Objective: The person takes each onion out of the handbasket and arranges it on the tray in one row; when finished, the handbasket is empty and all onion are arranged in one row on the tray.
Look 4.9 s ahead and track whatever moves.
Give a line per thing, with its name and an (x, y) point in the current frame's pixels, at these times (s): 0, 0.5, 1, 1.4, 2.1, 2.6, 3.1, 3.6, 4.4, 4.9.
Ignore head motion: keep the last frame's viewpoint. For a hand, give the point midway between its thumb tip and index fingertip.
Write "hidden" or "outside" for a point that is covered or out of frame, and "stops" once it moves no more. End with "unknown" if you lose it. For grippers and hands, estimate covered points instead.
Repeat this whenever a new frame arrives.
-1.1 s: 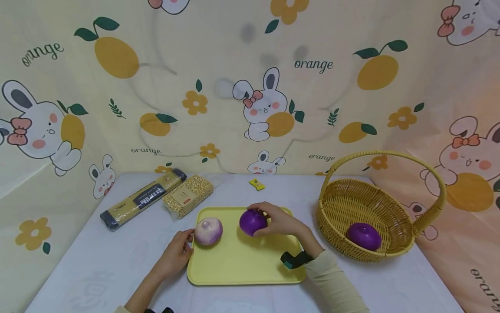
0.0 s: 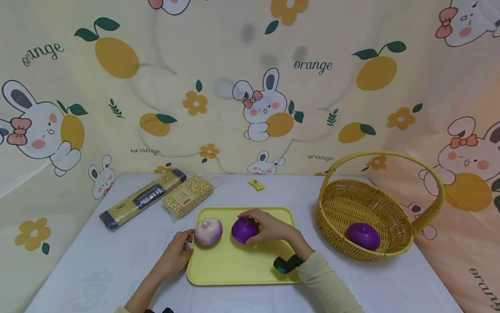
right hand: (248, 230) (247, 230) (247, 229) (248, 228) (252, 223) (269, 210) (293, 202) (309, 199) (330, 201) (339, 201)

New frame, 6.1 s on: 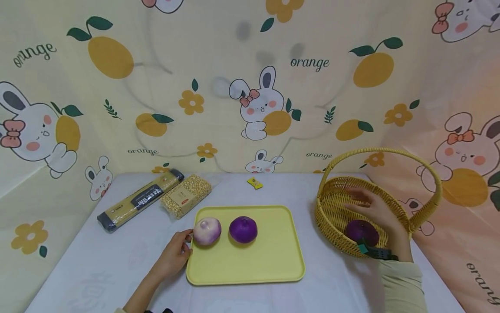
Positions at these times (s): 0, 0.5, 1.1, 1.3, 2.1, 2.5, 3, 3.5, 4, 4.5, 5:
purple onion: (362, 233) (362, 233) (362, 233) (361, 233) (358, 230) (354, 219) (349, 207) (338, 204) (320, 205) (305, 206) (293, 212)
right hand: (351, 198) (352, 208) (349, 218) (349, 221) (348, 223) (349, 209) (345, 199) (334, 197) (318, 198) (302, 201) (291, 207)

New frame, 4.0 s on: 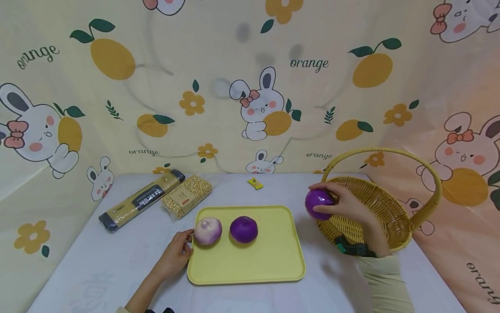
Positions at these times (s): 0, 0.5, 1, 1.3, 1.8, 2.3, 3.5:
purple onion: (320, 204) (305, 205) (294, 212) (289, 215) (284, 221) (282, 225) (279, 228)
right hand: (318, 198) (302, 201) (291, 207) (285, 211) (279, 217) (278, 222) (275, 224)

